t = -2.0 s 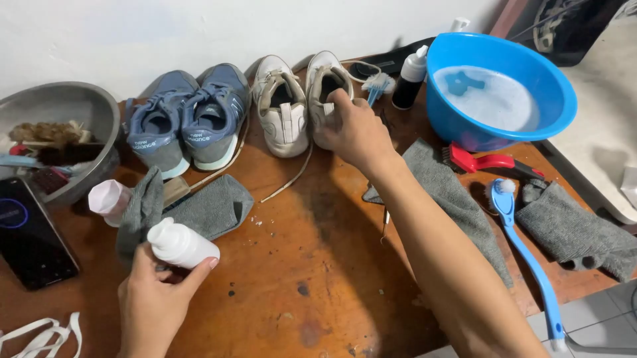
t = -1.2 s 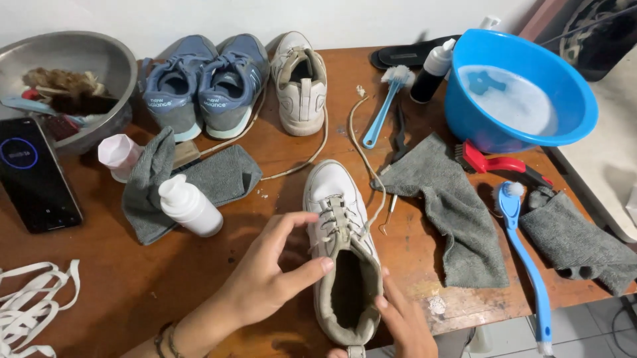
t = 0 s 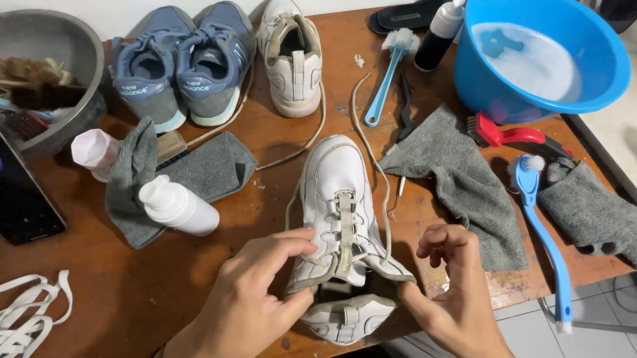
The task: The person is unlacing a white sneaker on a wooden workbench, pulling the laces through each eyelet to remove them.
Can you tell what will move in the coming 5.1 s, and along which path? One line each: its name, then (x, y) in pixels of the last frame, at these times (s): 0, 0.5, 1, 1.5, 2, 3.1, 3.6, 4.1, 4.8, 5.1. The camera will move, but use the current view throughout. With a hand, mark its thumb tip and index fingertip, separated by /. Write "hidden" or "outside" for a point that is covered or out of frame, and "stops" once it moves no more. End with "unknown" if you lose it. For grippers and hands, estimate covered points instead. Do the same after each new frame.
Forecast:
white sneaker: (341, 239) (343, 244) (344, 247) (340, 250) (340, 251) (360, 254) (359, 251) (369, 247) (348, 240) (341, 240)
beige shoelace: (348, 237) (350, 241) (347, 228) (341, 238) (340, 236) (378, 254) (379, 253) (409, 248) (394, 235) (403, 247)
left hand: (297, 287)/(311, 250) (305, 280)/(316, 241) (334, 269)/(338, 239) (322, 265)/(335, 227) (326, 262)/(332, 223) (326, 262)/(337, 254) (320, 250)/(336, 246) (328, 258)/(347, 248) (301, 237)/(319, 223) (301, 235)/(321, 211)
right hand: (410, 282)/(428, 243) (412, 275)/(419, 264) (382, 245)/(356, 230) (355, 233)/(353, 240) (349, 258)/(351, 252) (404, 250)/(383, 265) (386, 257)/(408, 272) (517, 180)/(472, 255) (439, 234)/(403, 260) (502, 241)/(445, 290)

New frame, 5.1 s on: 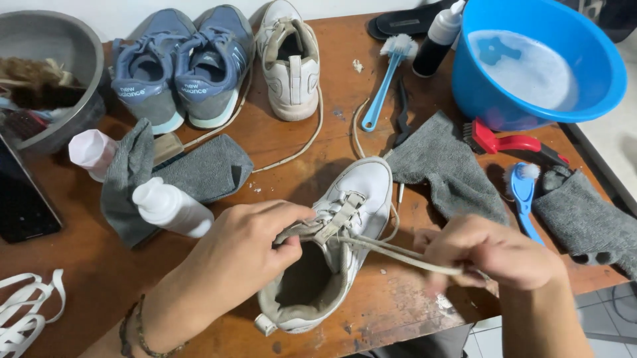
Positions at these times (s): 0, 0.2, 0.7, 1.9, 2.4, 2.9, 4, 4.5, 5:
white sneaker: (330, 244) (332, 246) (332, 248) (326, 247) (324, 248) (331, 247) (320, 233) (318, 236) (323, 234)
beige shoelace: (393, 252) (390, 266) (356, 248) (353, 243) (337, 241) (340, 250) (354, 262) (334, 230) (331, 221)
left hand: (291, 238)/(312, 215) (296, 241)/(315, 211) (312, 241)/(321, 212) (310, 236)/(309, 222) (313, 240)/(314, 224) (298, 232)/(303, 242) (296, 244)/(309, 226) (281, 250)/(293, 260) (325, 247)/(314, 240)
right hand: (484, 249)/(431, 296) (459, 302)/(439, 328) (339, 272)/(346, 253) (370, 255)/(371, 257) (347, 270)/(347, 266) (363, 269)/(363, 274) (440, 292)/(426, 294) (374, 261)/(382, 243) (359, 253)/(368, 248)

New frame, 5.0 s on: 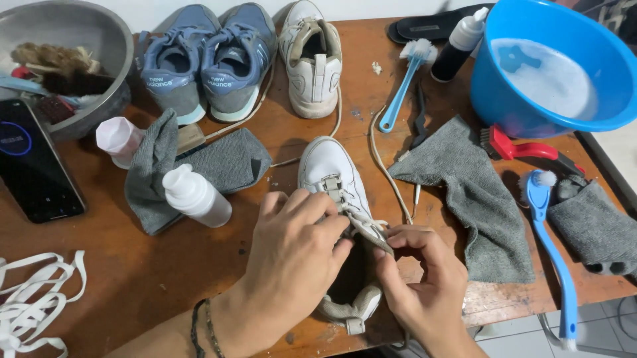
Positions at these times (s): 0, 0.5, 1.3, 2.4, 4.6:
white sneaker: (348, 229) (339, 238) (379, 237) (480, 220) (479, 233)
beige shoelace: (356, 217) (366, 225) (419, 257) (471, 269) (474, 271)
left hand: (349, 242)/(340, 234) (367, 254)/(349, 262) (446, 296)/(425, 283) (477, 299)/(450, 304) (407, 311)/(389, 298)
right hand: (383, 249)/(393, 244) (393, 242)/(405, 236) (444, 271)/(444, 265) (528, 271)/(524, 260) (517, 257)/(528, 244)

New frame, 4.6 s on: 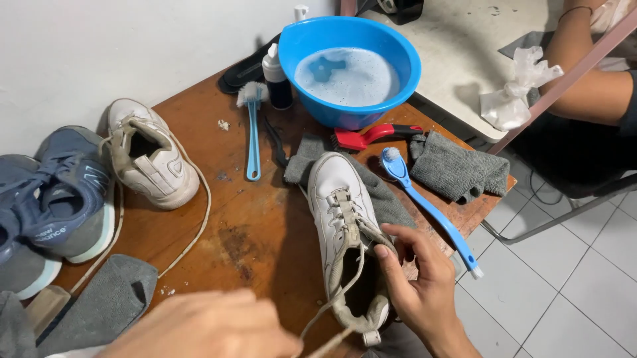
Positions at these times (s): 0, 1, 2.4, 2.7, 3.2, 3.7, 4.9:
white sneaker: (346, 244) (356, 243) (319, 304) (334, 283) hidden hidden (304, 291)
beige shoelace: (336, 296) (352, 227) (329, 308) (333, 281) hidden hidden (303, 268)
left hand: outside (355, 270)/(355, 261) (301, 357)/(328, 262) (308, 325)/(310, 255) unknown
right hand: (381, 248)/(384, 231) (387, 250)/(380, 230) (334, 284)/(309, 269) (370, 209)/(358, 195) (353, 284)/(311, 283) (310, 217)/(297, 193) (320, 286)/(333, 251)

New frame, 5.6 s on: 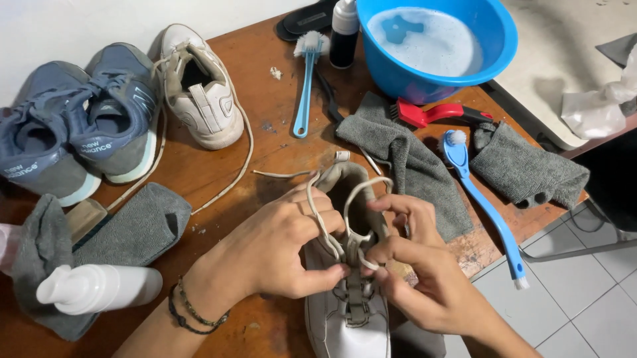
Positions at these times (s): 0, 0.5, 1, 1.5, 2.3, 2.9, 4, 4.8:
white sneaker: (350, 264) (372, 269) (367, 260) (347, 270) (357, 260) (361, 259) (359, 262) (351, 258)
beige shoelace: (360, 254) (395, 248) (413, 267) (363, 269) (377, 249) (370, 245) (352, 260) (336, 256)
left hand: (346, 270)/(330, 240) (361, 281)/(360, 237) (358, 279)/(360, 240) (362, 237)/(351, 179) (362, 273)/(369, 229) (362, 274)/(367, 236) (341, 259)/(340, 261) (320, 261)/(336, 250)
right hand: (376, 271)/(371, 273) (465, 281)/(424, 277) (554, 292)/(475, 330) (383, 304)/(368, 304) (392, 258)/(389, 243) (402, 250)/(399, 234) (380, 266)/(372, 254) (344, 263)/(356, 266)

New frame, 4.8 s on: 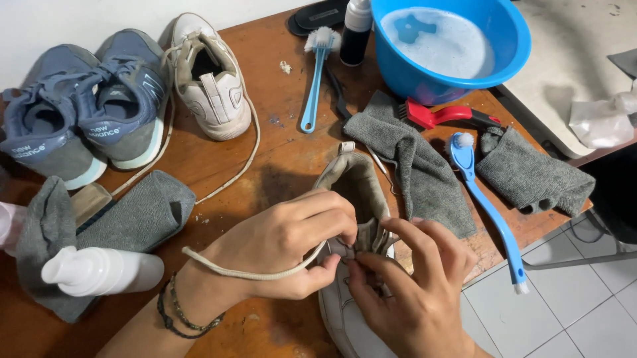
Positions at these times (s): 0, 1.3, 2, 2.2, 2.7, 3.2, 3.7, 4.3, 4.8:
white sneaker: (358, 254) (363, 260) (373, 265) (371, 271) (370, 274) (371, 270) (362, 266) (373, 262) (370, 261)
beige shoelace: (343, 251) (372, 256) (358, 256) (353, 266) (354, 269) (358, 275) (364, 281) (391, 282) (387, 275)
left hand: (328, 254)/(345, 244) (368, 267)/(368, 227) (326, 263)/(338, 255) (347, 285)/(327, 268) (328, 296)/(314, 267) (349, 279)/(339, 261) (337, 210)/(288, 270) (390, 293)/(367, 287) (382, 288)/(378, 261)
right hand: (350, 258)/(362, 262) (377, 274)/(389, 272) (403, 249)/(389, 252) (377, 262)/(413, 250) (392, 246)/(421, 252) (408, 261)/(397, 248) (376, 302)/(386, 278) (412, 282)/(403, 275) (388, 280)/(395, 274)

